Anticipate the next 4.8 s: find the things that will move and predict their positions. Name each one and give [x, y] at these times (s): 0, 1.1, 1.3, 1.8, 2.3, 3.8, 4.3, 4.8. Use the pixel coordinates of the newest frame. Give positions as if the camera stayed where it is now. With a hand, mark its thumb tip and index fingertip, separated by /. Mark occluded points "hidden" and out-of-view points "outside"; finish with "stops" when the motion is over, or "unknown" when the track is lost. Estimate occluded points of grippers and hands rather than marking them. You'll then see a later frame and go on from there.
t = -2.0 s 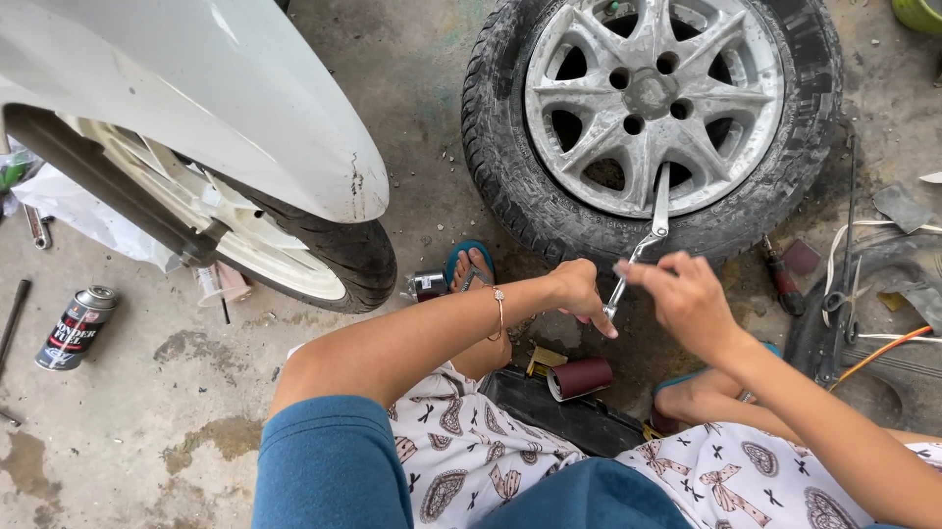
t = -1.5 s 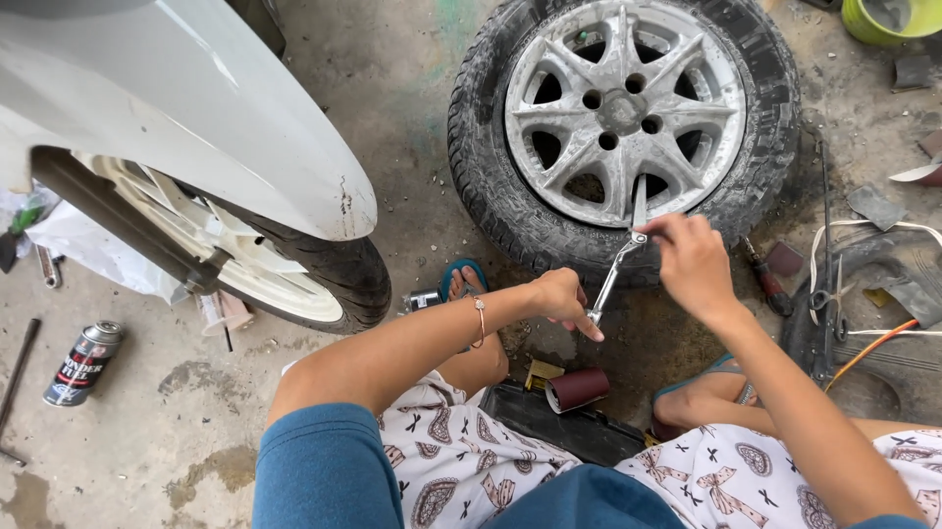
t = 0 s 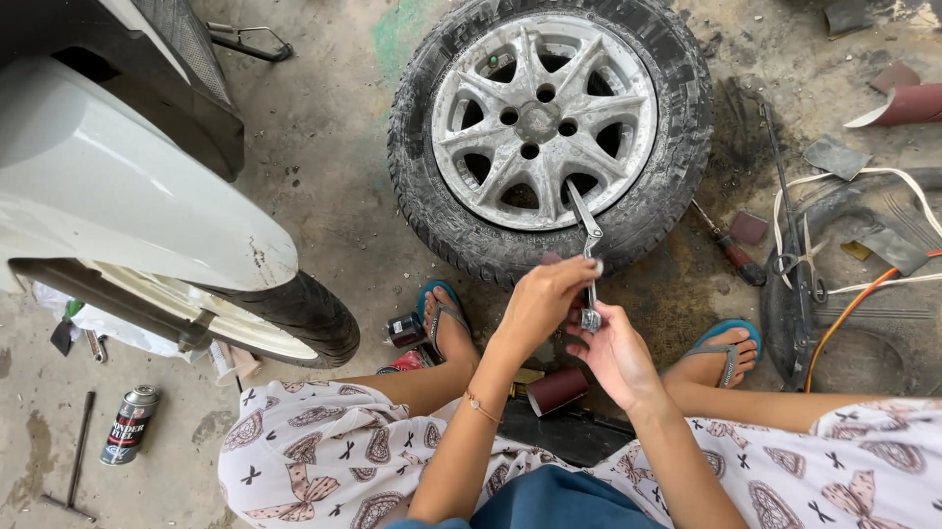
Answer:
small maroon sandpaper piece: [574, 263] [587, 261] [584, 257] [578, 262] [577, 264] [591, 266] [590, 277] [586, 282]
left hand: [590, 277]/[598, 277] [600, 284]/[615, 280] [598, 277]/[609, 276] [596, 280]/[605, 277] [589, 282]/[602, 277] [609, 288]/[620, 271] [606, 292]/[615, 282] [609, 297]/[619, 288]
right hand: [598, 301]/[575, 304] [601, 319]/[580, 313] [591, 326]/[577, 315] [588, 330]/[579, 318] [587, 334]/[592, 301] [606, 330]/[605, 286] [595, 335]/[598, 289] [594, 333]/[604, 283]

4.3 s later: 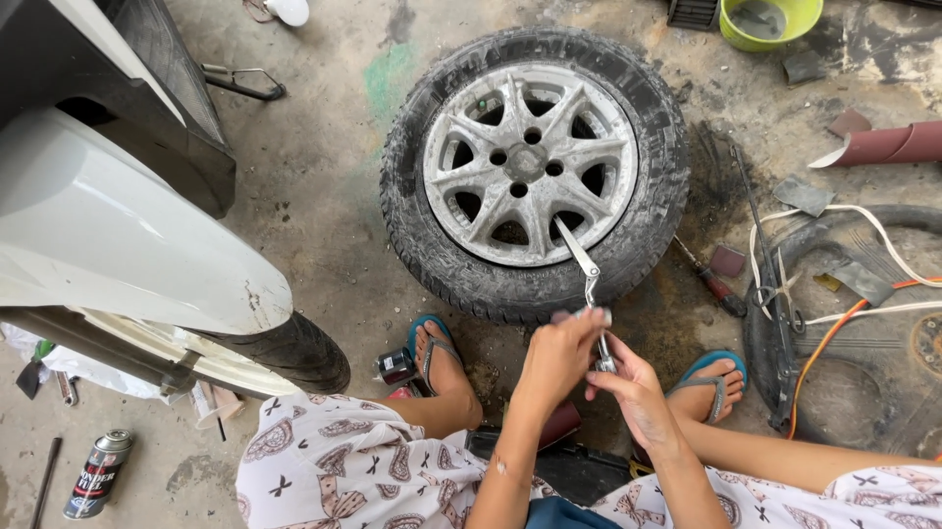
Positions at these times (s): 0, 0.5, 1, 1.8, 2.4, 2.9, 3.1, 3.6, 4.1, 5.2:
left hand: [596, 328]/[605, 319] [599, 333]/[608, 324] [597, 337]/[603, 330] [592, 327]/[602, 322] [597, 325]/[602, 323] [588, 304]/[599, 307] [587, 343]/[598, 338] [600, 337]/[615, 334] [591, 326]/[606, 321] [597, 330]/[605, 326]
right hand: [587, 372]/[588, 325] [585, 370]/[593, 319] [577, 375]/[588, 321] [582, 379]/[587, 326] [589, 377]/[593, 323] [584, 382]/[588, 324] [588, 385]/[591, 327] [585, 379]/[585, 325] [596, 393]/[586, 318] [606, 397]/[591, 329]

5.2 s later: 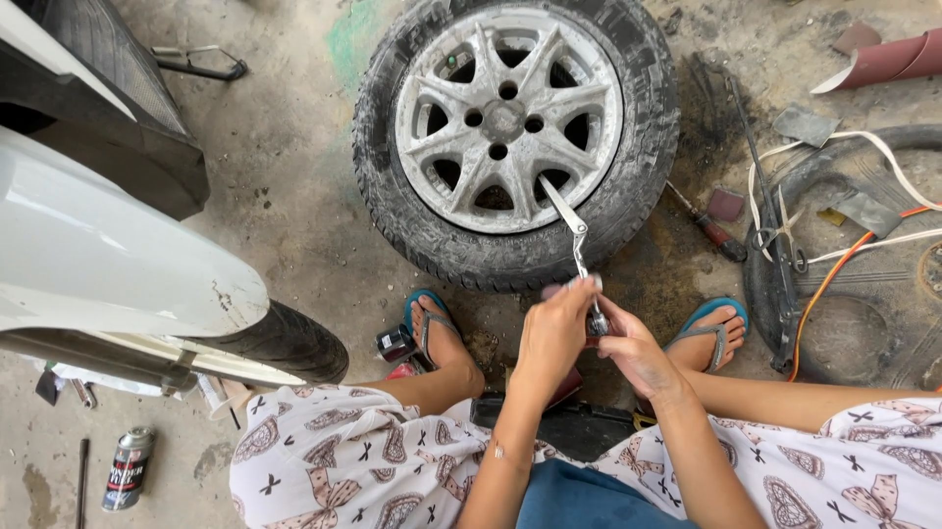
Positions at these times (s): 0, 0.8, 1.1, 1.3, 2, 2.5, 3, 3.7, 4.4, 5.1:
small maroon sandpaper piece: [571, 287] [569, 264] [577, 305] [573, 260] [573, 264] [573, 260] [570, 261] [573, 290] [623, 302] [585, 293]
left hand: [590, 295]/[597, 291] [590, 273]/[593, 257] [591, 319]/[602, 310] [580, 271]/[588, 261] [588, 272]/[594, 263] [589, 266]/[589, 257] [589, 270]/[590, 266] [585, 297]/[587, 287] [594, 292]/[597, 302] [593, 296]/[619, 290]
right hand: [604, 361]/[585, 294] [598, 359]/[582, 291] [599, 362]/[581, 289] [602, 355]/[581, 288] [606, 358]/[583, 289] [606, 359]/[581, 293] [605, 354]/[584, 291] [603, 350]/[584, 288] [650, 296]/[632, 277] [623, 319]/[584, 303]

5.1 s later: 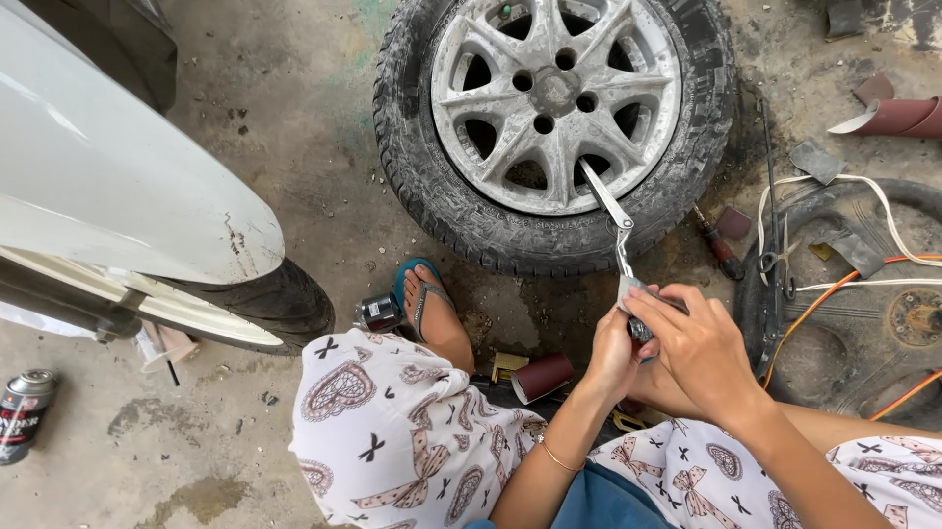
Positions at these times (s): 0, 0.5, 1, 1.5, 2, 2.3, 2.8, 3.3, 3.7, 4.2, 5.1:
small maroon sandpaper piece: [631, 291] [642, 298] [630, 275] [622, 266] [634, 298] [634, 278] [647, 292] [627, 270] [638, 266] [639, 289] [626, 255]
left hand: [625, 294]/[654, 292] [628, 295]/[642, 277] [638, 305]/[649, 294] [631, 296]/[646, 293] [632, 297]/[646, 283] [635, 302]/[647, 286] [637, 301]/[646, 279] [633, 294]/[643, 279] [636, 292]/[648, 284] [636, 299]/[648, 279] [630, 293]/[644, 286]
right hand: [670, 323]/[630, 301] [680, 338]/[636, 310] [657, 350]/[619, 286] [649, 304]/[620, 283] [642, 336]/[622, 315] [625, 315]/[624, 306] [652, 330]/[635, 304] [648, 340]/[619, 282] [656, 351]/[628, 284] [638, 309]/[616, 286] [640, 298]/[619, 267]

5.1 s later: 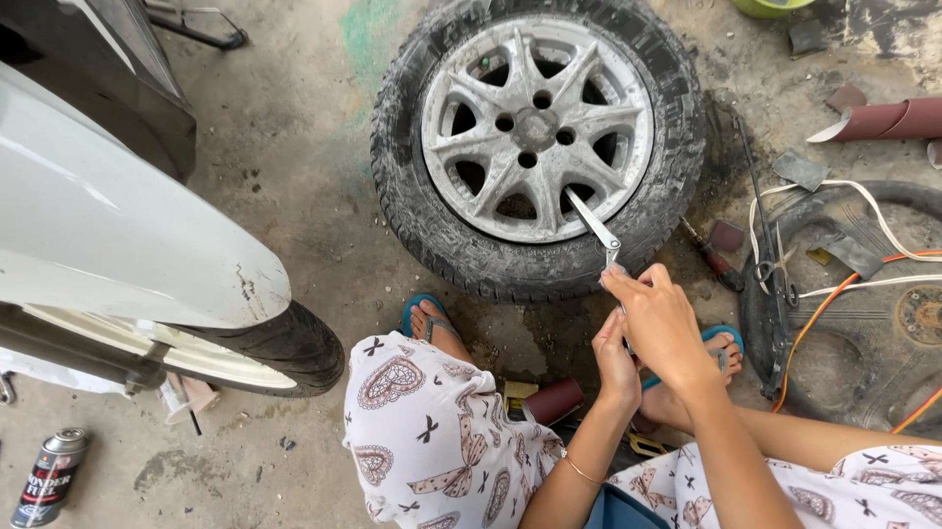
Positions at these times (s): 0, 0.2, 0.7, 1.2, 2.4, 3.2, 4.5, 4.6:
small maroon sandpaper piece: [612, 275] [611, 276] [617, 270] [620, 269] [618, 268] [627, 304] [615, 288] [611, 284]
left hand: [623, 312]/[636, 304] [628, 297]/[646, 288] [634, 293]/[651, 283] [634, 296]/[652, 286] [633, 305]/[649, 293] [624, 318]/[636, 294] [623, 312]/[639, 305] [621, 313]/[640, 307]
right hand: [630, 315]/[607, 287] [625, 319]/[605, 291] [618, 298]/[609, 276] [622, 295]/[615, 276] [628, 296]/[616, 278] [640, 334]/[629, 308] [627, 308]/[630, 310] [622, 297]/[625, 299]

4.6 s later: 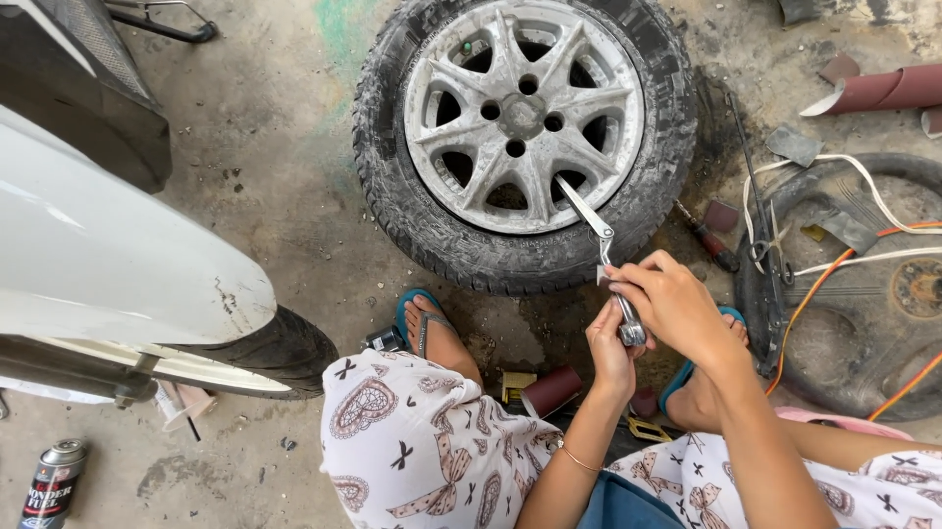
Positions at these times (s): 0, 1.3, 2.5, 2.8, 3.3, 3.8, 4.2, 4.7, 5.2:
small maroon sandpaper piece: [605, 275] [628, 309] [645, 291] [615, 300] [578, 326] [597, 271] [613, 287] [599, 255] [594, 265]
left hand: [617, 301]/[636, 294] [621, 295]/[635, 276] [649, 320]/[616, 283] [613, 330]/[566, 280] [607, 342]/[571, 306] [622, 347]/[603, 306] [626, 321]/[608, 287] [617, 321]/[589, 295] [618, 322]/[596, 296]
right hand: [617, 288]/[620, 290] [641, 322]/[632, 312] [649, 305]/[633, 287] [623, 315]/[624, 290] [594, 335]/[575, 323] [616, 290]/[592, 272] [634, 312]/[614, 288] [618, 276]/[597, 254] [614, 283]/[591, 266]

